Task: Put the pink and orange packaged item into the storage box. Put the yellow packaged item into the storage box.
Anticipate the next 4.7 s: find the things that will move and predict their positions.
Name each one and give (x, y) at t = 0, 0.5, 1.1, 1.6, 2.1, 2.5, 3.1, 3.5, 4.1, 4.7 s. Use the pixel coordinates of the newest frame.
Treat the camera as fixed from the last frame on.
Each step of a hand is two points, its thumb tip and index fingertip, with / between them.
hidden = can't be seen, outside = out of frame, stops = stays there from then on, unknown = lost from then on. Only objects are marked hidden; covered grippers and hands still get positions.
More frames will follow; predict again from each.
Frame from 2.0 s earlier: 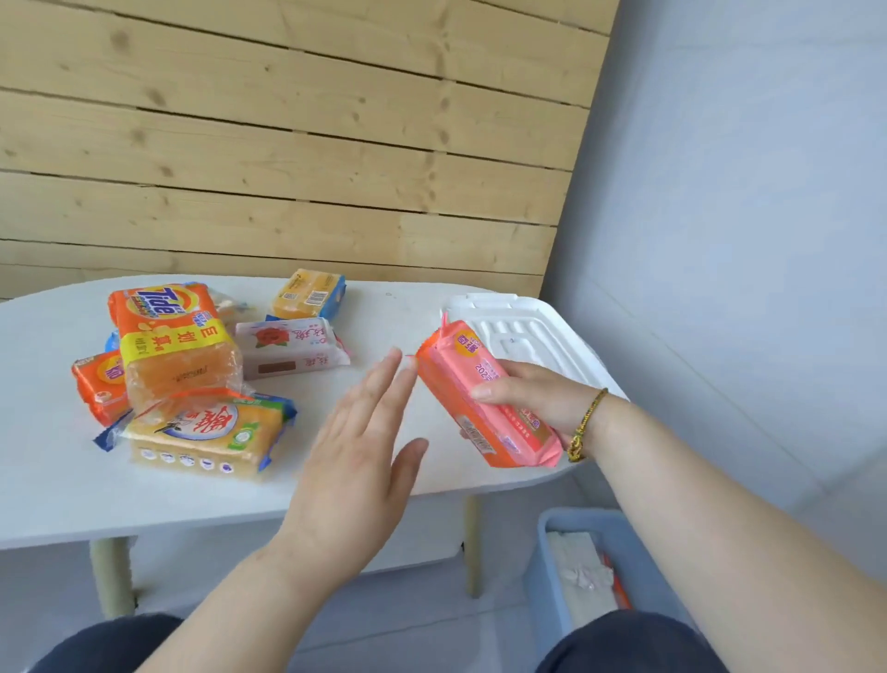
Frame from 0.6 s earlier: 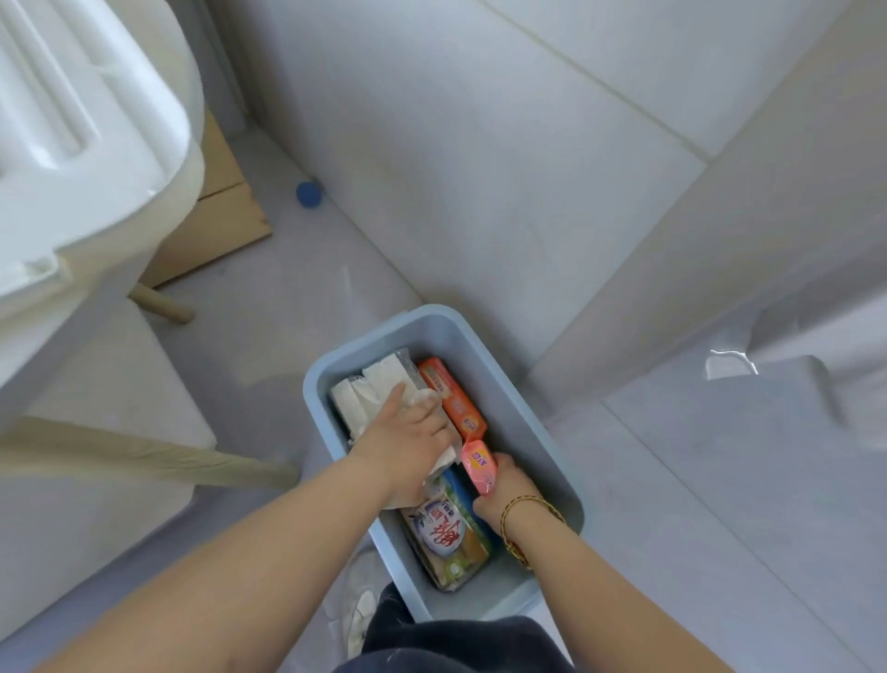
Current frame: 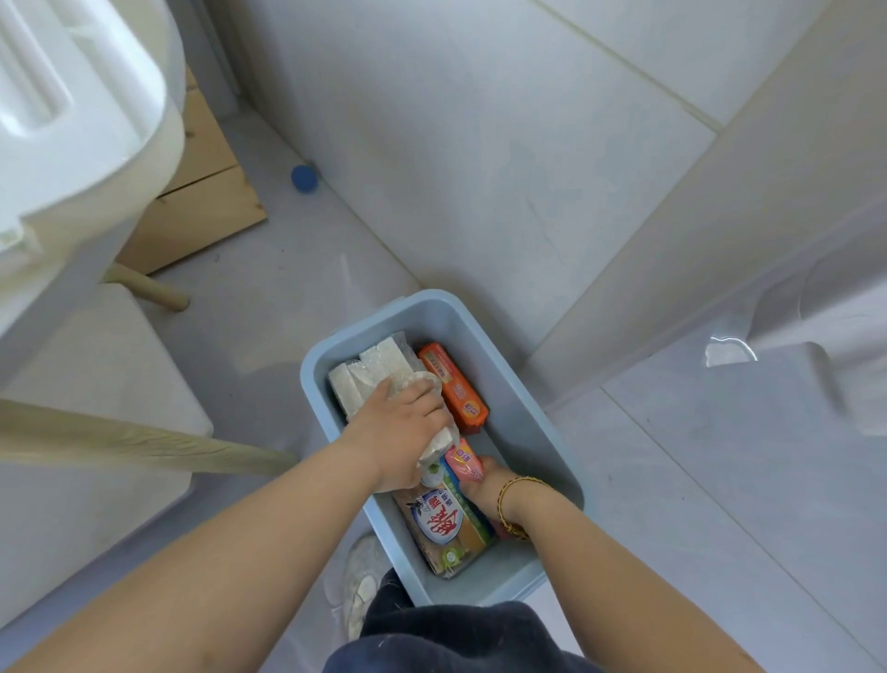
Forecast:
yellow soap pack with blue ends: outside outside outside outside outside outside hidden hidden (466, 429) (483, 431)
left hand: (427, 460)/(454, 402) (432, 464)/(459, 398) (283, 517)/(325, 442) unknown
right hand: (454, 477)/(464, 467) (450, 458)/(472, 448) (492, 430)/(483, 474) unknown

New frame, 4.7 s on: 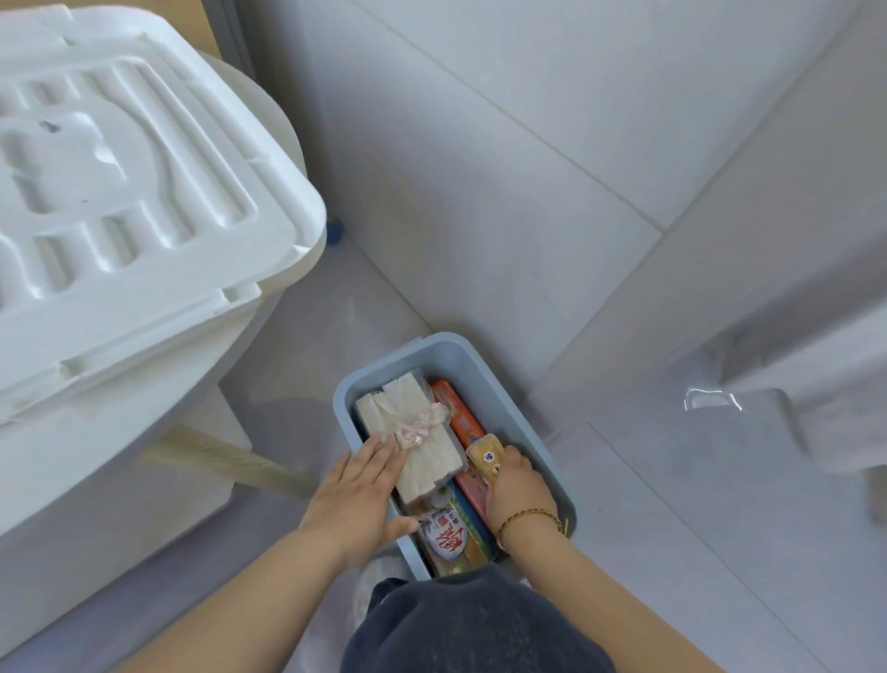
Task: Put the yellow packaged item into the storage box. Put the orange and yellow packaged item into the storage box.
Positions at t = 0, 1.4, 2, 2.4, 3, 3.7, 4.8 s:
yellow soap pack with blue ends: (486, 458) (498, 484) stops
left hand: (418, 507)/(403, 431) (418, 509)/(406, 437) (387, 482)/(395, 436) unknown
right hand: (490, 479)/(502, 450) (447, 535)/(469, 470) (499, 458)/(484, 469) (137, 388)/(78, 483) unknown

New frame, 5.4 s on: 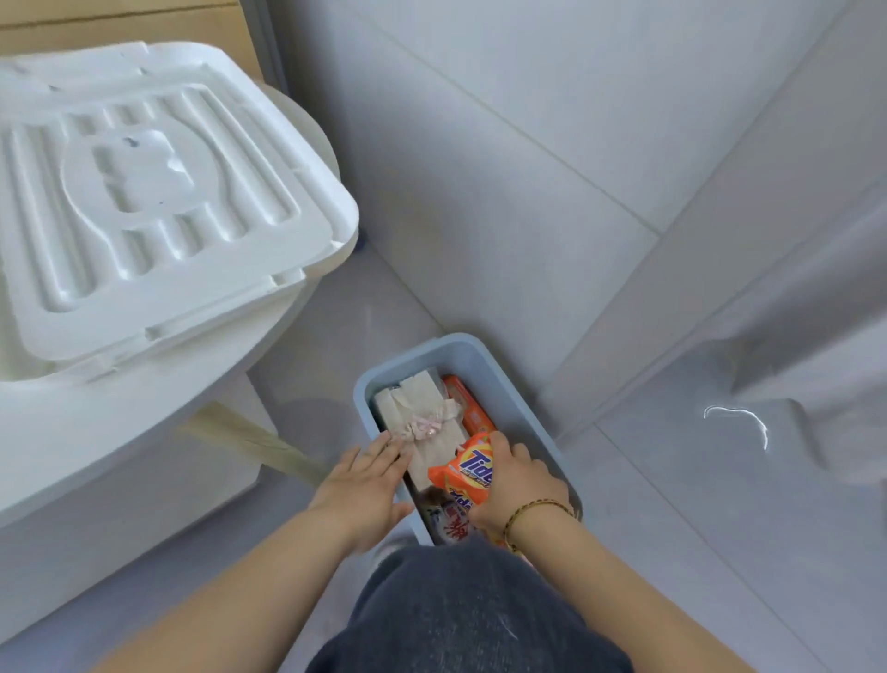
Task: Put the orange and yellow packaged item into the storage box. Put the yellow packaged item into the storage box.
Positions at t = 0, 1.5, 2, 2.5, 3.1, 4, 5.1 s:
orange and yellow Tide soap pack: (468, 472) (456, 507) stops
left hand: (413, 492)/(409, 435) (417, 488)/(410, 427) (417, 485)/(413, 426) (343, 468)/(366, 428) unknown
right hand: (467, 512)/(485, 431) (412, 408)/(423, 388) (421, 402)/(429, 381) (428, 349)/(422, 384) outside outside (518, 416)/(518, 354)

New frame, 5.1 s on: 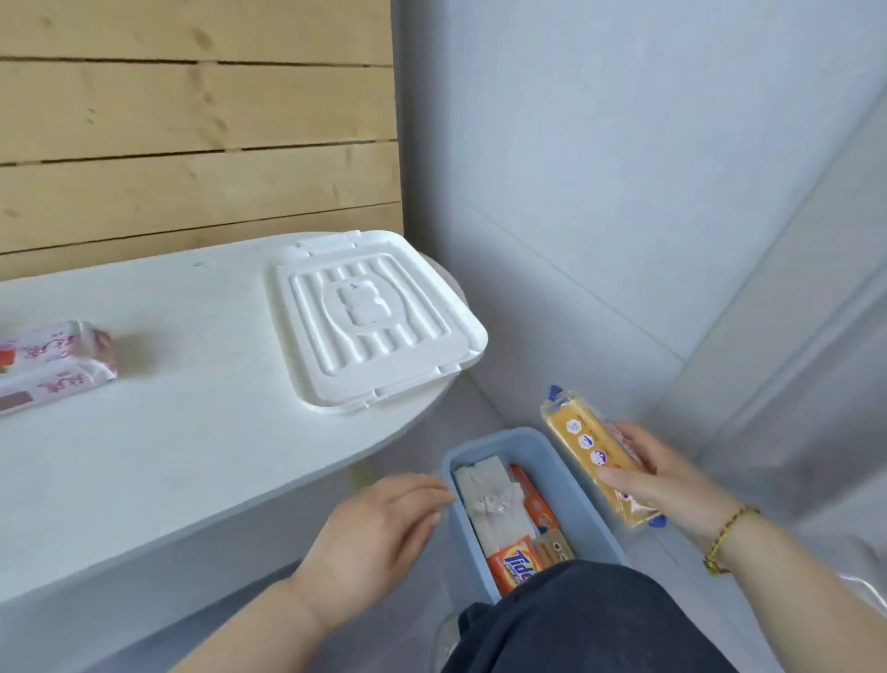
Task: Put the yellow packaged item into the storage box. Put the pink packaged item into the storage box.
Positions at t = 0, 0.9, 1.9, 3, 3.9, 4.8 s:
yellow soap pack with blue ends: (600, 457) (526, 486) stops
pale pink rose soap pack: (53, 365) hidden hidden (53, 365) (141, 335) (581, 543)
left hand: (448, 508)/(458, 513) (476, 528)/(479, 490) (474, 511)/(483, 487) outside (60, 446)/(55, 390) (474, 555)/(498, 520)
right hand: (584, 473)/(584, 432) (519, 482)/(527, 473) (560, 463)/(549, 456) (47, 399)/(12, 316) (73, 368)/(81, 277) (570, 540)/(575, 509)

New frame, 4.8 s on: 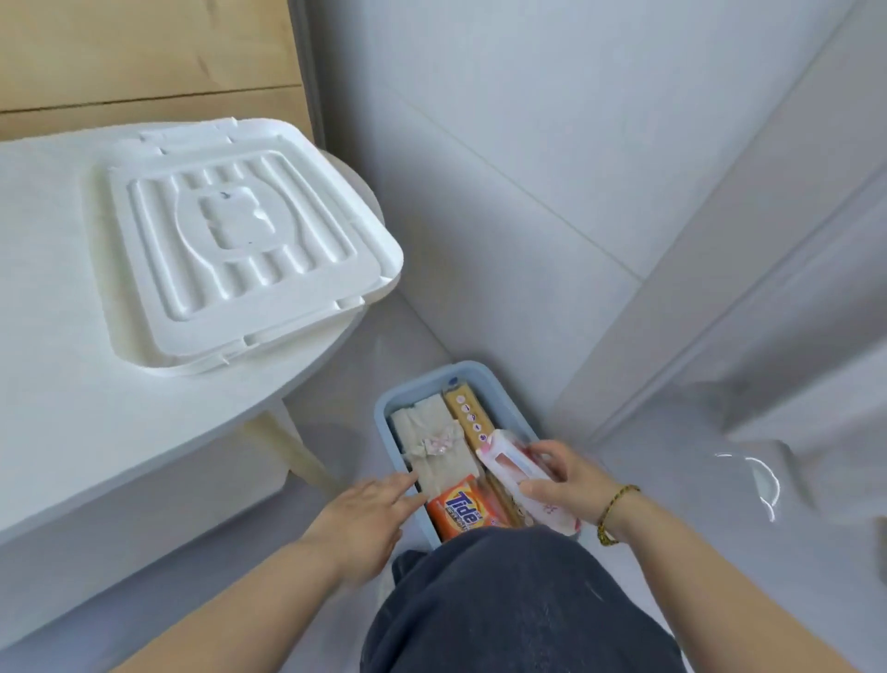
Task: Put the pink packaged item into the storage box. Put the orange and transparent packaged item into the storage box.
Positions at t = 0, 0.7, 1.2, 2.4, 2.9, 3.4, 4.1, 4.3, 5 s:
pale pink rose soap pack: (524, 480) (495, 505) (504, 508) hidden hidden hidden (497, 497) stops
orange soap pack: hidden hidden hidden outside outside hidden hidden (268, 541) (432, 450)
clear and blue soap pack: outside outside outside outside outside outside (251, 209) (587, 363) (521, 484)
left hand: (406, 510)/(433, 469) (390, 522)/(418, 476) (390, 504)/(418, 465) outside outside outside unknown
right hand: (511, 483)/(517, 447) (488, 494)/(505, 494) (502, 487)/(510, 490) outside outside outside (338, 286)/(358, 205) (576, 402)/(586, 352) (511, 484)/(519, 471)

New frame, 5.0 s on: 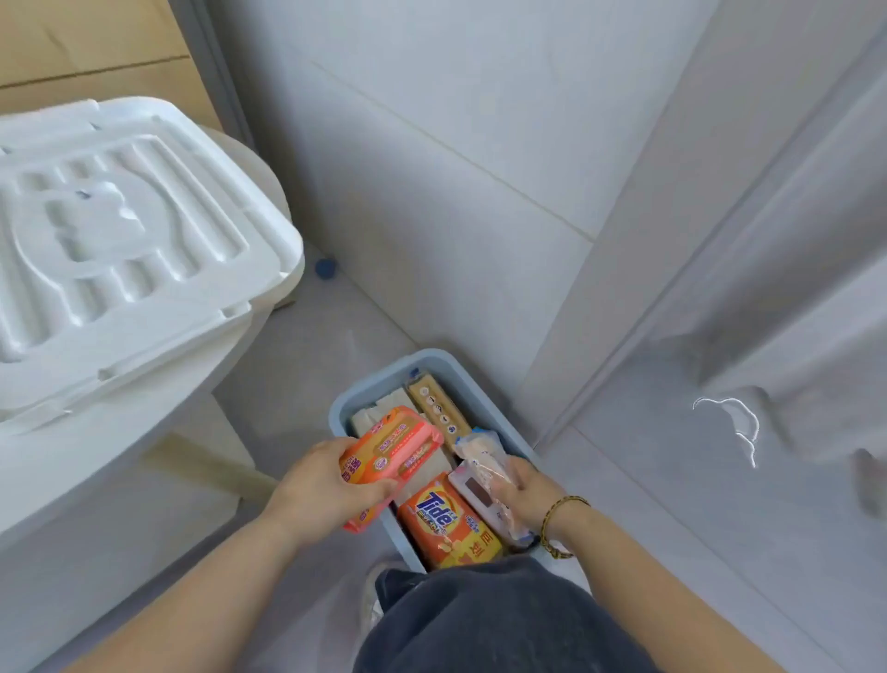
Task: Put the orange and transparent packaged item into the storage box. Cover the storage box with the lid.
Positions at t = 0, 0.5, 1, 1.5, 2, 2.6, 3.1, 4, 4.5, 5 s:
orange soap pack: (388, 455) (392, 451) (392, 454) (417, 429) (400, 431) (397, 435) (408, 458) (408, 458) (408, 458) hidden
clear and blue soap pack: (492, 476) (479, 461) (478, 462) (496, 496) (496, 496) (496, 496) (496, 496) (496, 496) (496, 496) hidden
white plastic box lid: (97, 236) (97, 236) (97, 236) (97, 236) (97, 236) (97, 236) (97, 236) (257, 109) (481, 353) (438, 442)
left hand: (400, 477)/(375, 449) (409, 470)/(385, 452) (410, 467)/(384, 451) (439, 459)/(405, 438) (407, 436)/(399, 399) (406, 452)/(387, 403) (46, 506)/(106, 428) outside/(85, 439) (417, 412)/(426, 415) (400, 474)/(390, 467)
right hand: (483, 476)/(492, 458) (471, 492)/(495, 457) (478, 493)/(487, 447) (413, 433)/(411, 425) (402, 404)/(398, 384) (404, 416)/(405, 379) (282, 314)/(217, 258) (396, 258)/(364, 329) (609, 446)/(594, 443) (516, 526)/(507, 534)

